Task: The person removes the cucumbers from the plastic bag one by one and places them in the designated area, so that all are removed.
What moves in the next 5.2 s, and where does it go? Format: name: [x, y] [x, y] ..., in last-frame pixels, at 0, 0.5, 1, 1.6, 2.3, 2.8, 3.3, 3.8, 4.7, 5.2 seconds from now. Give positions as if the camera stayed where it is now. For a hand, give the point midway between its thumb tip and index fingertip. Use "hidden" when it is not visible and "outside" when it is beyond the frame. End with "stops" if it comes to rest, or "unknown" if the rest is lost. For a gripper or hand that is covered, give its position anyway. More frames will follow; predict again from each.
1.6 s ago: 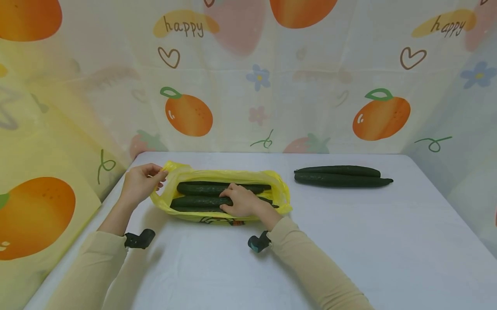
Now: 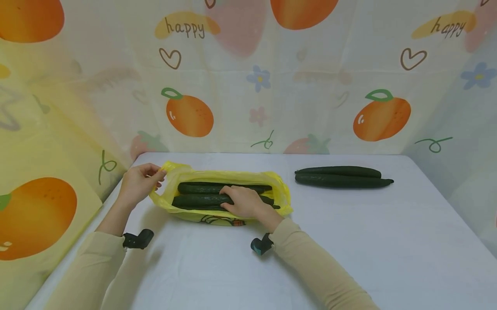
dark green cucumber: [224, 201] [224, 201] [222, 197] [217, 189] [212, 177] [213, 173] [226, 170] [250, 170] [290, 168] [317, 167]
right hand: [216, 200] [217, 197] [218, 195] [216, 187] [212, 178] [211, 174] [226, 171] [247, 171] [287, 170] [312, 168]

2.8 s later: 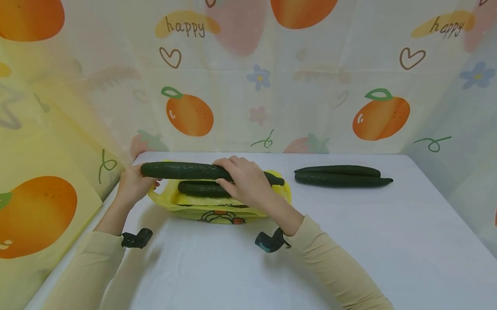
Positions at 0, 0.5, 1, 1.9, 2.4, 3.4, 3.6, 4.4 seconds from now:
dark green cucumber: [213, 171] [226, 168] [250, 169] [289, 167] [317, 166] [348, 180] [351, 183] [352, 189]
right hand: [211, 173] [226, 170] [247, 170] [287, 169] [312, 167] [342, 181] [344, 184] [344, 190]

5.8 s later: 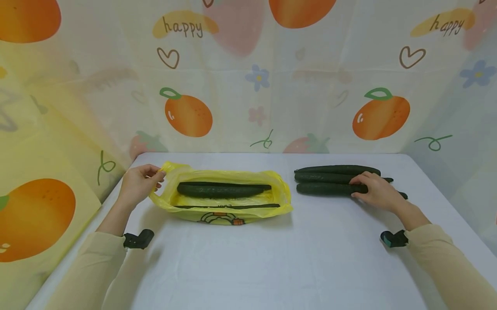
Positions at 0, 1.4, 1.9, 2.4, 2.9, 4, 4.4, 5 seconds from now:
right hand: [346, 190] [346, 191] [346, 190] [348, 191] [348, 190] [347, 183] [337, 178] [313, 172]

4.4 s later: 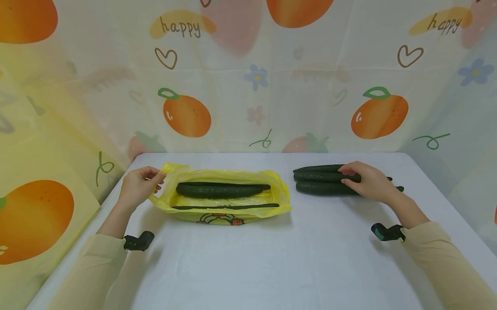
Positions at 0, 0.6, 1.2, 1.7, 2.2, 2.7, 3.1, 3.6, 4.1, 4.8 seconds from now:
right hand: [336, 177] [312, 171] [282, 172] [255, 176] [234, 180] [224, 181] [220, 184] [221, 187] [221, 190] [220, 193]

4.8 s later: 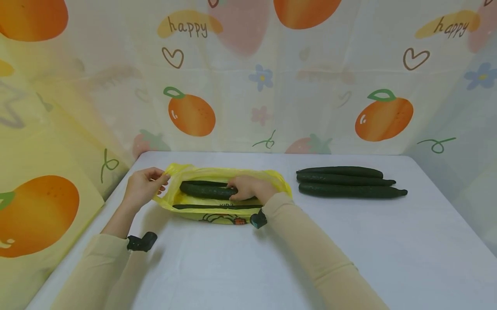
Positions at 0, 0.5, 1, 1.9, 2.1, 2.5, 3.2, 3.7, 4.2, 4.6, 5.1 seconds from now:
dark green cucumber: [225, 193] [225, 193] [227, 192] [226, 189] [226, 188] [226, 187] [235, 183] [248, 183] [269, 185] [288, 185] [313, 186]
right hand: [223, 192] [222, 193] [223, 189] [222, 189] [222, 188] [224, 188] [235, 184] [252, 184] [272, 186] [289, 188] [311, 188]

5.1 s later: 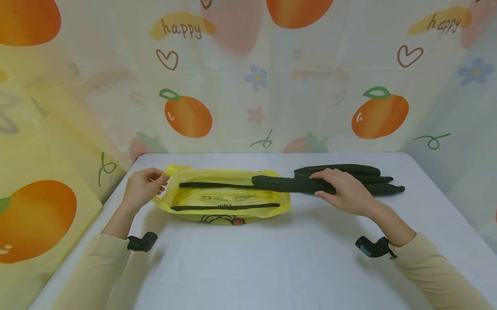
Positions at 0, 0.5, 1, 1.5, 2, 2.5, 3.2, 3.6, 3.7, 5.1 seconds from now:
dark green cucumber: [309, 185] [334, 184] [347, 190] [348, 198] [348, 200] [348, 199] [349, 199] [348, 198] stops
right hand: [308, 187] [331, 186] [343, 192] [345, 199] [347, 201] [347, 199] [347, 199] [347, 198] [347, 197] [325, 185]

